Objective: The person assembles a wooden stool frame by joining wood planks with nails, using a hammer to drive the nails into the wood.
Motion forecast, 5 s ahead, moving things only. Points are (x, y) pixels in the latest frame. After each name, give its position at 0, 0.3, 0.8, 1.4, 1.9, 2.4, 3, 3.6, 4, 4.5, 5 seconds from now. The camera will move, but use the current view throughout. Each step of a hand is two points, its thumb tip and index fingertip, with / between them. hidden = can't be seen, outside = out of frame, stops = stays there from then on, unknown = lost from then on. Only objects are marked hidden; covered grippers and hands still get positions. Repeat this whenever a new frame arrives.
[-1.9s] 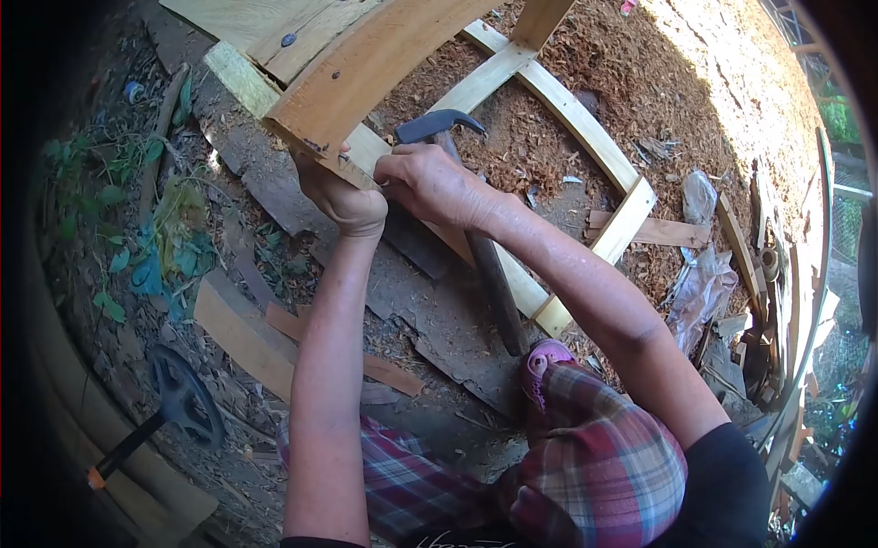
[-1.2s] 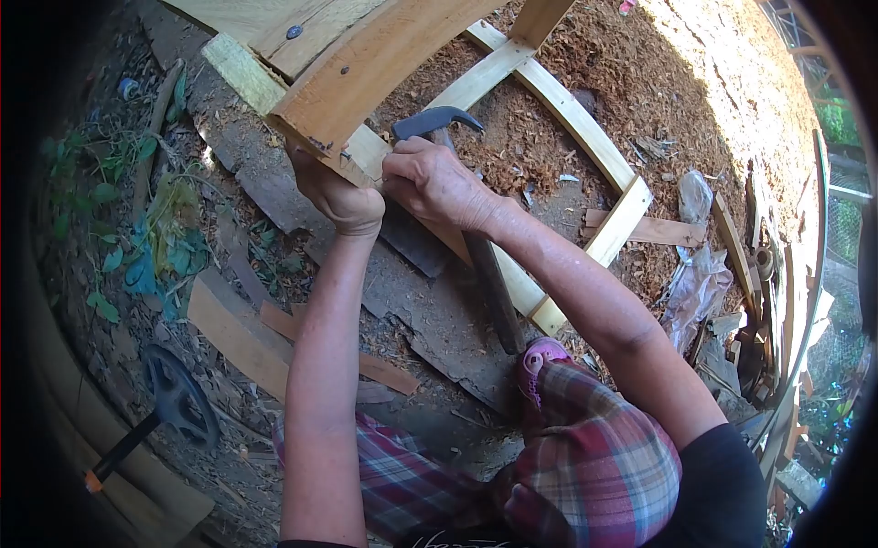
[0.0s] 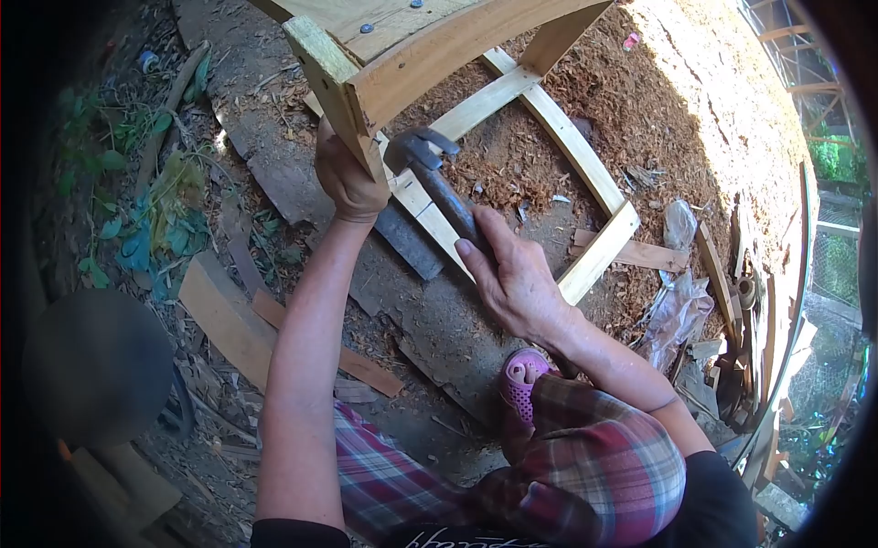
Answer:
claw hammer with dark handle: (464, 226) (459, 223) (454, 224) (461, 228) (462, 216) (486, 223) (468, 255) (492, 259) (495, 245) (488, 242) (490, 214)
left hand: (386, 133)/(365, 133) (354, 137)/(365, 114) (350, 140)/(365, 123) (374, 135)/(362, 123) (356, 129)/(364, 118) (357, 132)/(365, 135) (381, 197)/(354, 166) (393, 189)/(370, 155) (391, 186)/(375, 154) (405, 193)/(385, 163) (411, 193)/(385, 164)
right hand: (465, 244)/(475, 223) (456, 248)/(471, 229) (453, 244)/(462, 223) (457, 245)/(465, 220) (457, 233)/(466, 216) (477, 235)/(486, 233) (452, 251)/(457, 248) (482, 263)/(490, 256) (483, 246)/(494, 238) (478, 245)/(487, 234) (474, 206)/(485, 211)

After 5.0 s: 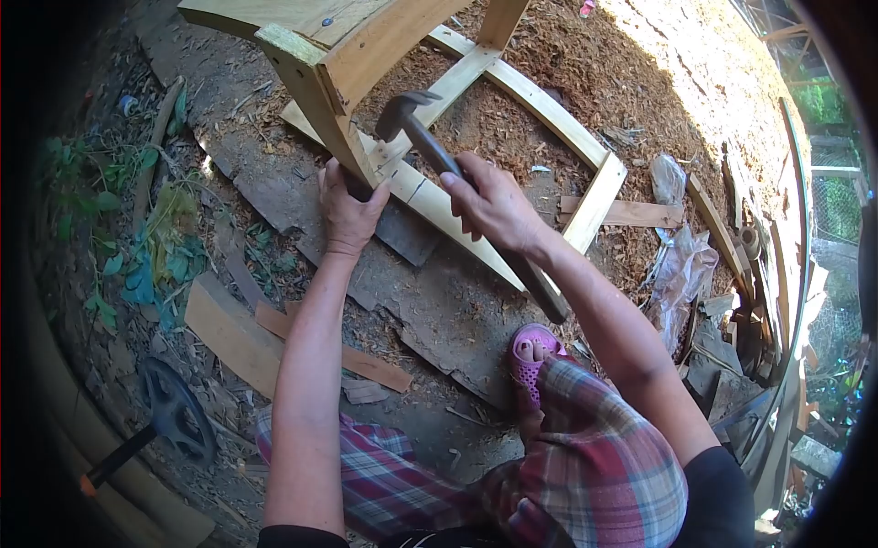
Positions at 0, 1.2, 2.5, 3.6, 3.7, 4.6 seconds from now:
claw hammer with dark handle: (461, 185) (466, 179) (464, 197) (452, 203) (458, 199) (469, 169)
right hand: (445, 180)/(458, 185) (395, 173)/(383, 165) (455, 209)/(469, 200) (453, 209)/(474, 199) (453, 213)/(474, 202) (450, 197)/(473, 194)

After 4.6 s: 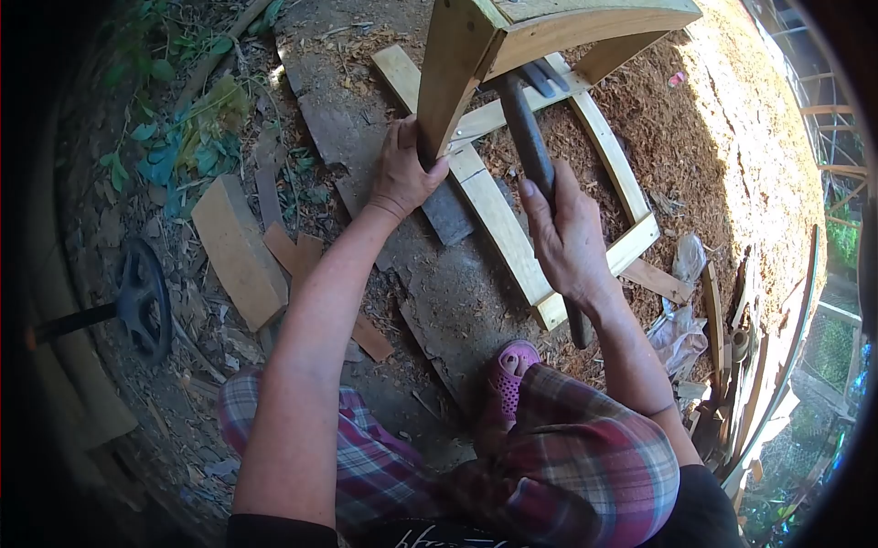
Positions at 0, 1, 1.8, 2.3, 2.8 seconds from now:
claw hammer with dark handle: (540, 175) (526, 192) (503, 200) (507, 198) (671, 286)
left hand: (445, 160)/(425, 117) (449, 158)/(423, 117) (448, 158)/(423, 118) (445, 159)/(423, 119) (412, 162)/(410, 114)
right hand: (517, 192)/(535, 199) (512, 208)/(530, 206) (499, 207)/(518, 204) (501, 208)/(518, 208) (673, 262)/(674, 268)

